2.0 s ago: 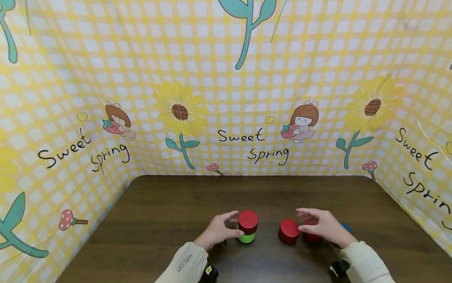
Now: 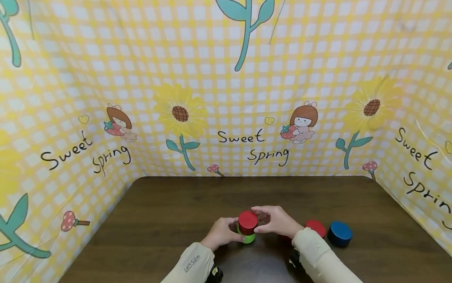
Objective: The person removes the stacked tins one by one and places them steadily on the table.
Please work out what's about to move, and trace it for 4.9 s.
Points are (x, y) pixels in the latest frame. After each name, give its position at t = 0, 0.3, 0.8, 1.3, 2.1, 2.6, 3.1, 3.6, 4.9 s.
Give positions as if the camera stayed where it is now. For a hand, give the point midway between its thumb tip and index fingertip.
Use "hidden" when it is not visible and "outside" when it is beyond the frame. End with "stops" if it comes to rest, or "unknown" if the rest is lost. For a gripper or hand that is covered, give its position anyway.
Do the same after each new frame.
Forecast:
red round tin: (247, 222) (248, 222) (248, 222) (247, 221) (248, 221) (250, 220) (254, 218) (259, 217) (267, 216)
right hand: (244, 217) (242, 217) (238, 216) (237, 218) (237, 218) (239, 218) (244, 216) (248, 215) (256, 213)

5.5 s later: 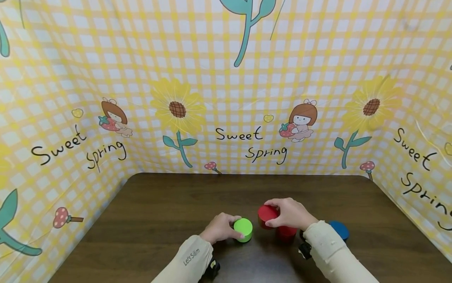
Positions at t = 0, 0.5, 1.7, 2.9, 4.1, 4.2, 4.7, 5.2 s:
red round tin: (268, 216) (274, 215) (290, 218) (305, 218) (316, 219) (317, 220) (323, 221) (330, 222)
right hand: (257, 213) (263, 212) (280, 214) (293, 215) (303, 214) (305, 214) (310, 217) (318, 217)

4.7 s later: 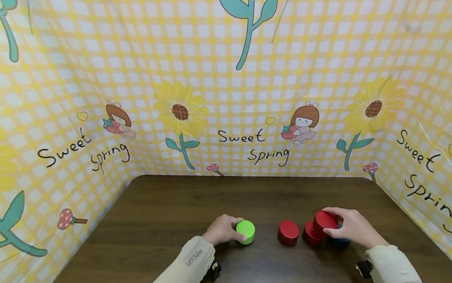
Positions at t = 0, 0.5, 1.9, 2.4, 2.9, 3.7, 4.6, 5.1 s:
red round tin: (326, 223) (333, 224) (348, 227) (352, 227) (358, 228) (366, 231) (373, 231) (374, 233)
right hand: (313, 219) (320, 219) (335, 221) (340, 221) (346, 223) (353, 226) (361, 224) (360, 226)

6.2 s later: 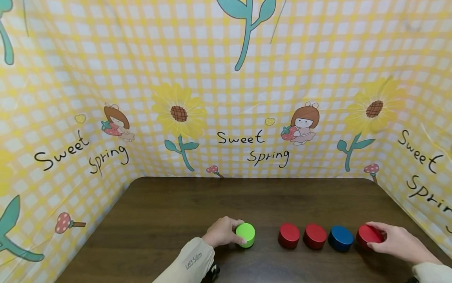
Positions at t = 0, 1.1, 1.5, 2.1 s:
green round tin: (245, 235) (245, 235) (247, 236) (255, 233)

